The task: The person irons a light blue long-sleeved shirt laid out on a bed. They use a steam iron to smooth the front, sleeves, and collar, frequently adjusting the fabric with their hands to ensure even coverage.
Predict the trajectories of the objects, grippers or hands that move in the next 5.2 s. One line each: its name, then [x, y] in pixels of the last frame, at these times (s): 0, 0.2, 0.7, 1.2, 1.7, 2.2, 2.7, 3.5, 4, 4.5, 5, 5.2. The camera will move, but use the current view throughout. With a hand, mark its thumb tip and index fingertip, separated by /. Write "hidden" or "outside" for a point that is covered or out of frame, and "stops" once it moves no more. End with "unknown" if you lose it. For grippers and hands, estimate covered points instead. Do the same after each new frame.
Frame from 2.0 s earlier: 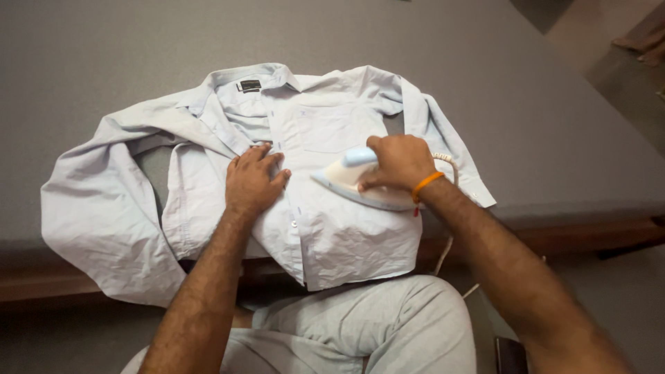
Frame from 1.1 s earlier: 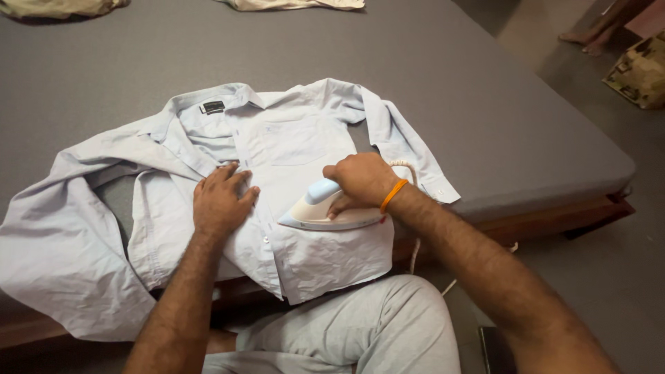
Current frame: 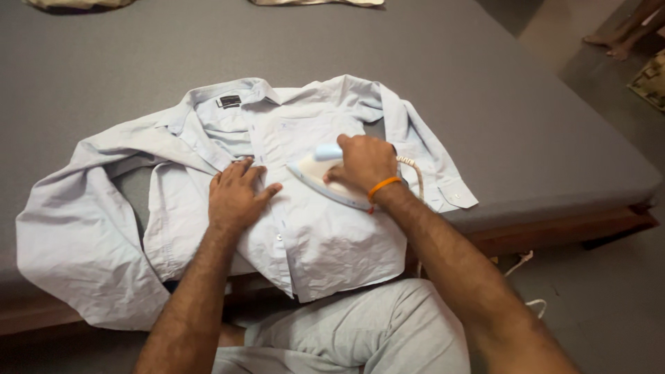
white and blue steam iron: [335, 177] [339, 158] [340, 135] [334, 164] [339, 159] [345, 139] [307, 141] [328, 123] [349, 154] [342, 172] [342, 169] [337, 167]
left hand: [281, 190]/[261, 168] [287, 201]/[262, 171] [287, 199]/[262, 173] [279, 200]/[259, 170] [281, 202]/[260, 169] [288, 204]/[264, 171] [285, 204]/[260, 173] stops
right hand: [324, 180]/[348, 154] [325, 158]/[349, 137] [328, 137]/[346, 116] [329, 170]/[342, 142] [332, 173]/[343, 135] [334, 149]/[351, 114] [302, 150]/[315, 119] [315, 125]/[332, 106] [338, 159]/[354, 134] [336, 179]/[353, 151] [334, 173]/[351, 146] [332, 174]/[344, 146]

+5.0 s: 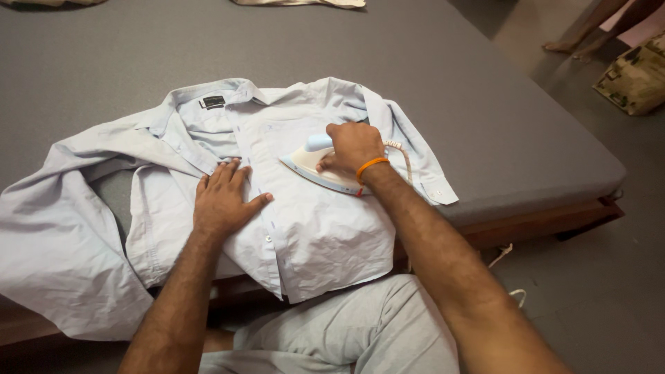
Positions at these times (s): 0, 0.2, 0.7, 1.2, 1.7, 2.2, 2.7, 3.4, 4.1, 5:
white and blue steam iron: [326, 166] [322, 164] [325, 180] [335, 183] [326, 200] [329, 171] [361, 185] [346, 204] [351, 187] [350, 193]
left hand: [271, 198]/[246, 168] [269, 198]/[245, 168] [269, 200]/[244, 168] [260, 194]/[248, 168] [258, 193]/[249, 172] [258, 193]/[249, 171] [258, 193]/[248, 172] [266, 191]/[253, 168] [265, 187]/[252, 159] [260, 232]/[263, 194]
right hand: [319, 171]/[335, 143] [317, 171]/[329, 143] [320, 186]/[333, 159] [329, 189]/[343, 162] [326, 210]/[334, 177] [319, 177]/[337, 152] [356, 195]/[372, 165] [349, 214]/[356, 181] [349, 196]/[366, 166] [348, 205]/[363, 173]

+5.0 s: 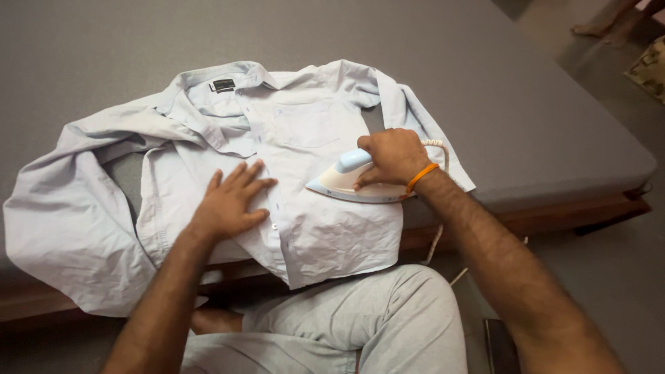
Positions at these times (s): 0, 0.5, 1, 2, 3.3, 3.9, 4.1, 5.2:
white and blue steam iron: [359, 178] [359, 178] [330, 175] [338, 171] [328, 171] [335, 181] [354, 165] [354, 166]
left hand: [268, 216]/[271, 178] [286, 243]/[294, 212] [293, 257]/[293, 254] [283, 247]/[284, 208] [288, 257]/[280, 210] [292, 255]/[280, 210] [295, 254]/[280, 209] [286, 260]/[278, 210]
right hand: [356, 190]/[372, 157] [354, 190]/[371, 158] [325, 181]/[344, 150] [326, 173]/[347, 150] [324, 180]/[339, 146] [331, 199]/[333, 151] [344, 182]/[355, 138] [347, 175]/[363, 141]

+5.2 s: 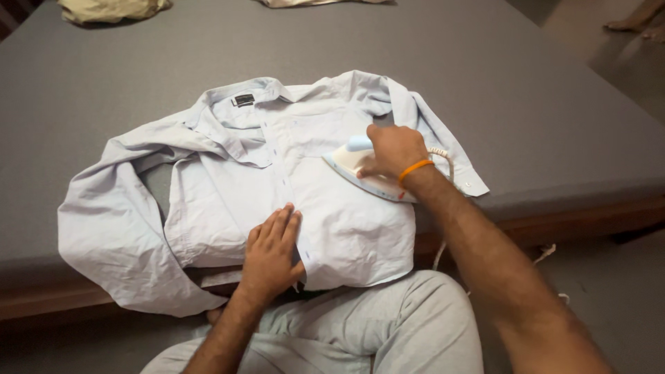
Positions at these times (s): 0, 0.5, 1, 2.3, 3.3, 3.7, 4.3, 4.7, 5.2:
white and blue steam iron: [369, 169] [351, 198] [369, 191] [333, 117] [326, 127] [339, 165] [344, 169] [346, 184] [339, 152]
left hand: [303, 260]/[296, 212] [306, 267]/[294, 217] [304, 265]/[289, 216] [288, 184]/[279, 159] [283, 177]/[274, 160] [284, 169]/[277, 146] [283, 165]/[282, 149] [279, 170]/[265, 142] [281, 169]/[264, 142]
right hand: [362, 178]/[377, 146] [352, 208]/[356, 172] [365, 199]/[380, 166] [324, 114]/[337, 90] [320, 131]/[332, 105] [334, 169]/[342, 142] [334, 174]/[349, 146] [343, 190]/[353, 160] [327, 154]/[343, 131]

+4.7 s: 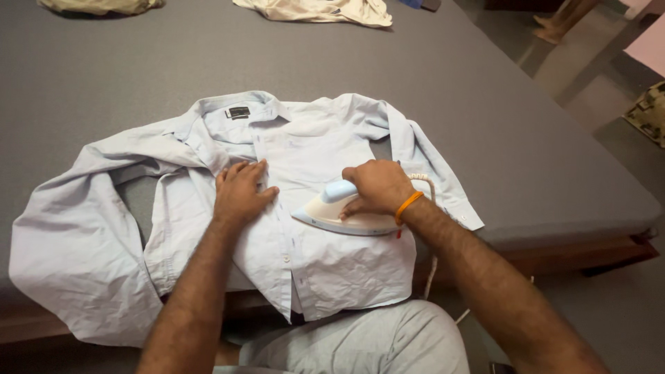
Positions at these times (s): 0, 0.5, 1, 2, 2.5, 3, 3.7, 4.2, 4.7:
white and blue steam iron: [346, 210] [340, 177] [319, 179] [319, 196] [303, 169] [316, 200] [355, 175] [372, 199] [385, 214]
right hand: [343, 217]/[354, 185] [327, 179]/[344, 155] [308, 180]/[327, 151] [309, 174]/[317, 154] [286, 146]/[293, 121] [305, 177]/[308, 148] [344, 152]/[349, 125] [365, 177]/[367, 148] [374, 193]/[378, 166]

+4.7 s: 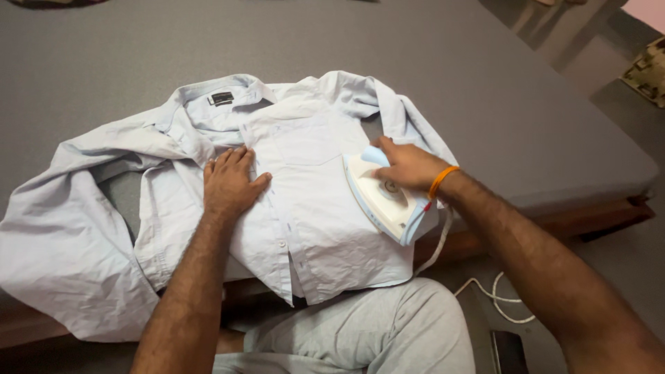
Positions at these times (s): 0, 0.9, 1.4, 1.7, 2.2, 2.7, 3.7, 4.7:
white and blue steam iron: [386, 194] [384, 184] [388, 189] [372, 161] [367, 166] [359, 189] [338, 195] [322, 140]
right hand: [374, 173]/[377, 145] [375, 162]/[379, 139] [376, 168]/[377, 146] [358, 140]/[367, 114] [353, 147]/[360, 122] [346, 169]/[346, 143] [331, 200]/[337, 165] [318, 155]/[326, 117]

